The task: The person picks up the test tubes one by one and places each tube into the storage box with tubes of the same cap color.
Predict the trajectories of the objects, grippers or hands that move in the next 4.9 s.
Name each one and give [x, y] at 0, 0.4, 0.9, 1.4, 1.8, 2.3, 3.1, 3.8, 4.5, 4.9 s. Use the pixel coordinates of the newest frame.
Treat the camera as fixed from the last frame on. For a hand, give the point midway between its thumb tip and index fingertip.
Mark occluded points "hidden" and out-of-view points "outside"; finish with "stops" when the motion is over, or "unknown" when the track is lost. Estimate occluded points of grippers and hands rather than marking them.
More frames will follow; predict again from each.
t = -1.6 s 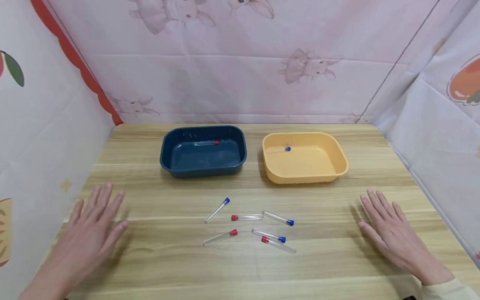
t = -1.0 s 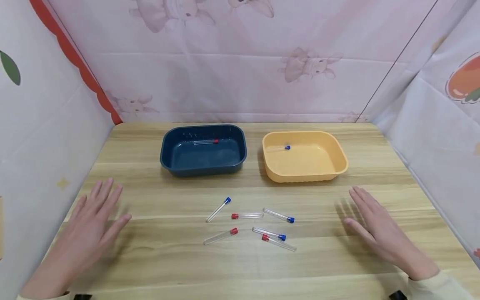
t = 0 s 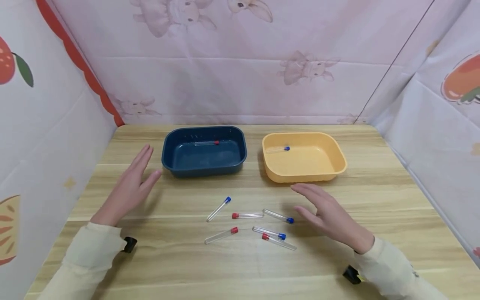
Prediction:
left hand: [154, 157] [160, 153] [165, 152] stops
right hand: [291, 197] [275, 199] [258, 206] [248, 212] [246, 212] [245, 210] [242, 205] stops

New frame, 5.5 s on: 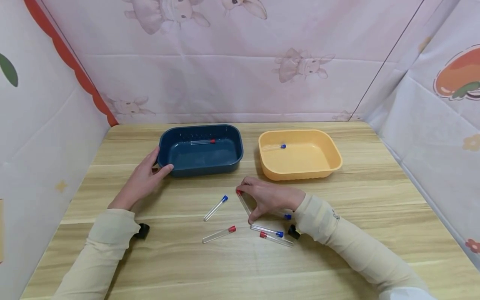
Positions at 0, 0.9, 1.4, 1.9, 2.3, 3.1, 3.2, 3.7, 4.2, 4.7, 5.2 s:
clear test tube with red cap: [245, 204] [229, 180] [214, 150] [202, 138] [197, 150] [193, 152] [193, 153] [189, 155] stops
right hand: [238, 206] [225, 180] [209, 150] [197, 145] [192, 150] [187, 153] [188, 153] [190, 145] [203, 141] [219, 155] [235, 174]

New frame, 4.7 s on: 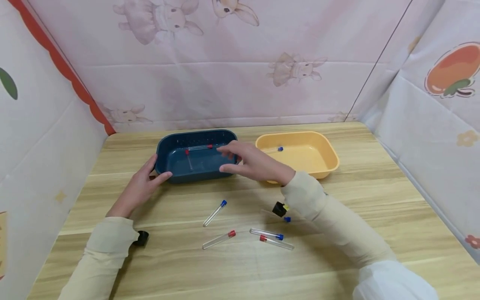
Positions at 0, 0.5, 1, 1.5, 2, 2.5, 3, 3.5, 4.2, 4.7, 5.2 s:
clear test tube with red cap: [219, 239] [219, 239] [219, 239] [219, 239] [219, 239] [219, 239] [218, 239] [218, 239] [229, 237] [234, 230] [236, 229]
right hand: [216, 160] [232, 178] [236, 204] [232, 221] [227, 231] [224, 233] [225, 232] [223, 234] [229, 224] [230, 216] [230, 223]

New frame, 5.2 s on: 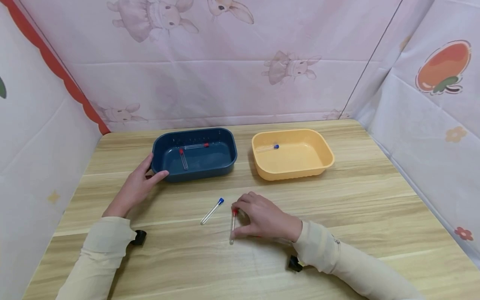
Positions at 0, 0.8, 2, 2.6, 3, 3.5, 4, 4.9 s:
clear test tube with red cap: [233, 227] [232, 229] [233, 218] [222, 175] [210, 155] [199, 144] [197, 150] [194, 157]
right hand: [228, 221] [227, 226] [227, 215] [217, 176] [205, 155] [193, 146] [191, 151] [188, 157]

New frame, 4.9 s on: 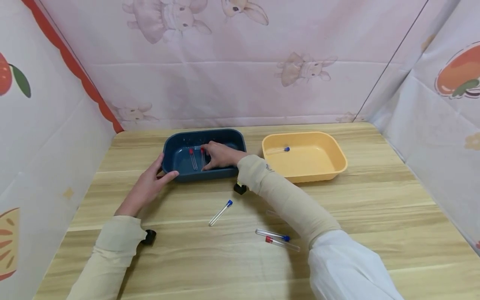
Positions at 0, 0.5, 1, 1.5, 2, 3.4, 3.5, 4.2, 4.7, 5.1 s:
right hand: [198, 158] [199, 157] [202, 149] [214, 149] [233, 157] [276, 209] [278, 214] [284, 242] [284, 252] [283, 251]

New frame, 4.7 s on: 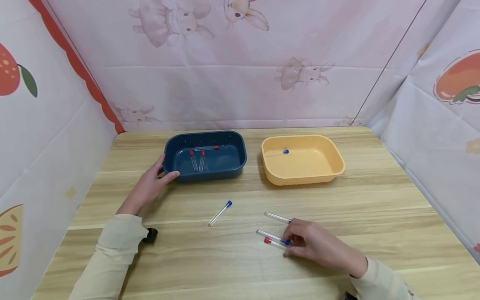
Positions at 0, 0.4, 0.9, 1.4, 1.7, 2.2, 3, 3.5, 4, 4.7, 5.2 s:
clear test tube with red cap: [281, 246] [280, 245] [277, 244] [269, 241] [267, 239] [267, 239] [268, 237] [268, 238] [269, 239] [267, 235] [263, 225]
clear test tube with blue cap: [273, 237] [275, 234] [280, 227] [276, 226] [276, 226] hidden hidden hidden hidden hidden hidden
right hand: [280, 248] [279, 248] [276, 246] [267, 244] [263, 241] [258, 238] [260, 240] [260, 240] [261, 240] [261, 237] [257, 226]

